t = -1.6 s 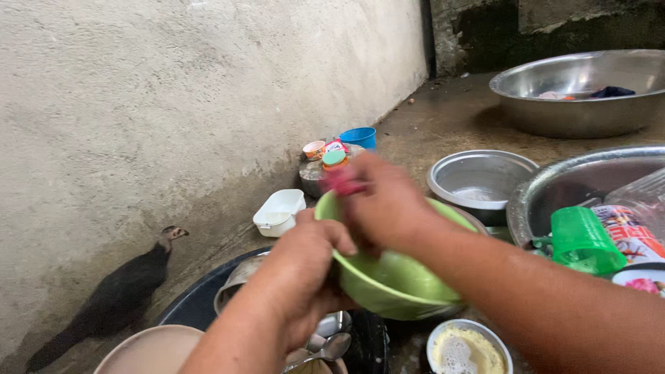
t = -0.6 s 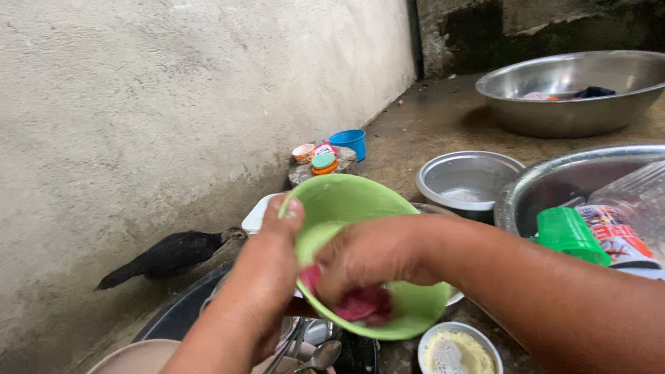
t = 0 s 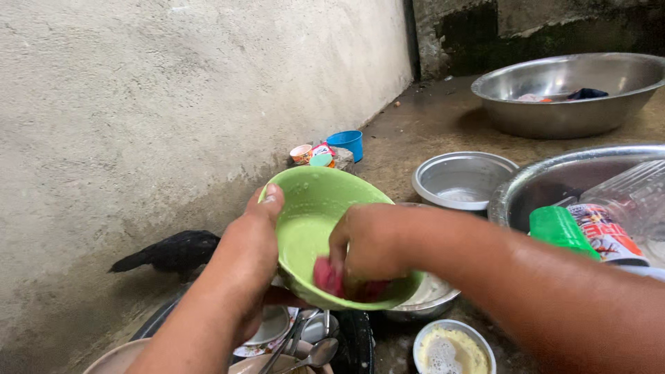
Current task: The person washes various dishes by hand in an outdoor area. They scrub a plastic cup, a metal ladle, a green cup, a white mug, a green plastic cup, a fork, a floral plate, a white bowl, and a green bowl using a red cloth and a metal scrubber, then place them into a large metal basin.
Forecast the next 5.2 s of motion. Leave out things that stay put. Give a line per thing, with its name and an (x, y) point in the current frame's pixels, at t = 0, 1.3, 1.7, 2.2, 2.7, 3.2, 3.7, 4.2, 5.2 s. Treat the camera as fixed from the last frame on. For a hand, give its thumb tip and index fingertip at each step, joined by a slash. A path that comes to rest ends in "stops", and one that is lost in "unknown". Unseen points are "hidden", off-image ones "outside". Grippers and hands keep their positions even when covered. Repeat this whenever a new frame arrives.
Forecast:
green plastic bowl: (335, 237) (593, 257) stops
red cloth: (338, 278) (499, 257) (459, 346) (432, 351) (437, 348) (424, 341) (307, 333) (308, 334) (350, 222)
bunch of metal spoons: (301, 351) (301, 351) (301, 351) (301, 351) (301, 351) (301, 351) (301, 351) (279, 316) (278, 339)
left hand: (269, 195)/(295, 205) (498, 215)/(489, 219) (444, 320)/(445, 307) (435, 347)/(429, 343) (429, 351)/(417, 358) (412, 296)/(401, 284) (302, 323)/(292, 326) (298, 328)/(284, 321) (348, 259)/(353, 265)
right hand: (348, 286)/(345, 275) (485, 238)/(473, 228) (440, 336)/(450, 330) outside/(420, 364) (440, 347)/(438, 330) (409, 301)/(411, 306) (298, 326)/(300, 321) (299, 320)/(302, 323) (357, 202)/(351, 197)

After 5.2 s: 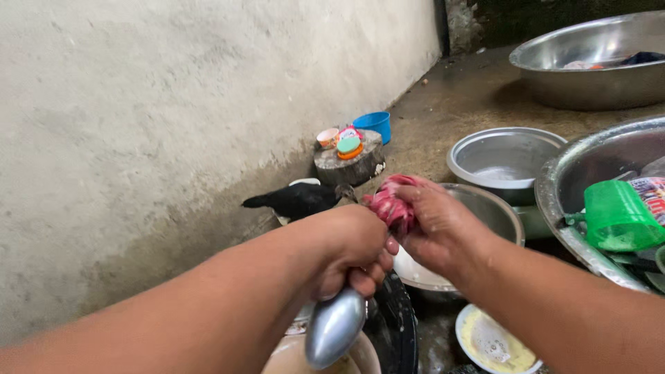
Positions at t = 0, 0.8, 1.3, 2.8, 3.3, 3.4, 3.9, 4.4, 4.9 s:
red cloth: (391, 206) (371, 190) (364, 182) (414, 213) (396, 203) (401, 190) (393, 200) (394, 201) (398, 194)
bunch of metal spoons: (343, 306) (340, 326) (345, 309) (330, 227) (364, 190) (372, 183) (365, 201) (355, 199) (363, 200)
left hand: (390, 242)/(395, 248) (393, 275)/(392, 274) (386, 246)/(391, 249) (324, 204)/(334, 205) (373, 219)/(382, 229) (386, 217)/(391, 233) (370, 208)/(382, 211) (379, 213)/(384, 212) (388, 229)/(391, 225)
right hand: (398, 186)/(391, 180) (368, 178)/(367, 187) (364, 186)/(363, 190) (410, 188)/(408, 189) (399, 183)/(394, 187) (410, 172)/(405, 183) (379, 174)/(375, 181) (383, 190)/(378, 166) (383, 173)/(377, 173)

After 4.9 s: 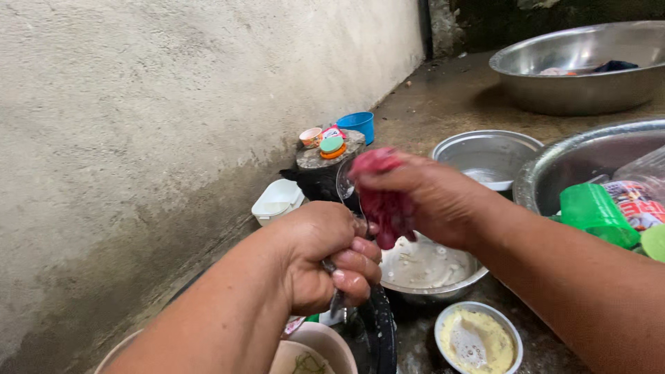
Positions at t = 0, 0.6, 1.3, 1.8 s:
red cloth: (382, 197) (464, 186) (584, 240) (556, 228)
bunch of metal spoons: (347, 203) (436, 196) hidden hidden
left hand: (372, 233)/(375, 230) (433, 233)/(443, 232) (542, 232)/(544, 236) (521, 193)/(527, 191)
right hand: (366, 177)/(360, 176) (462, 161)/(454, 172) (589, 228)/(572, 227) (540, 183)/(542, 190)

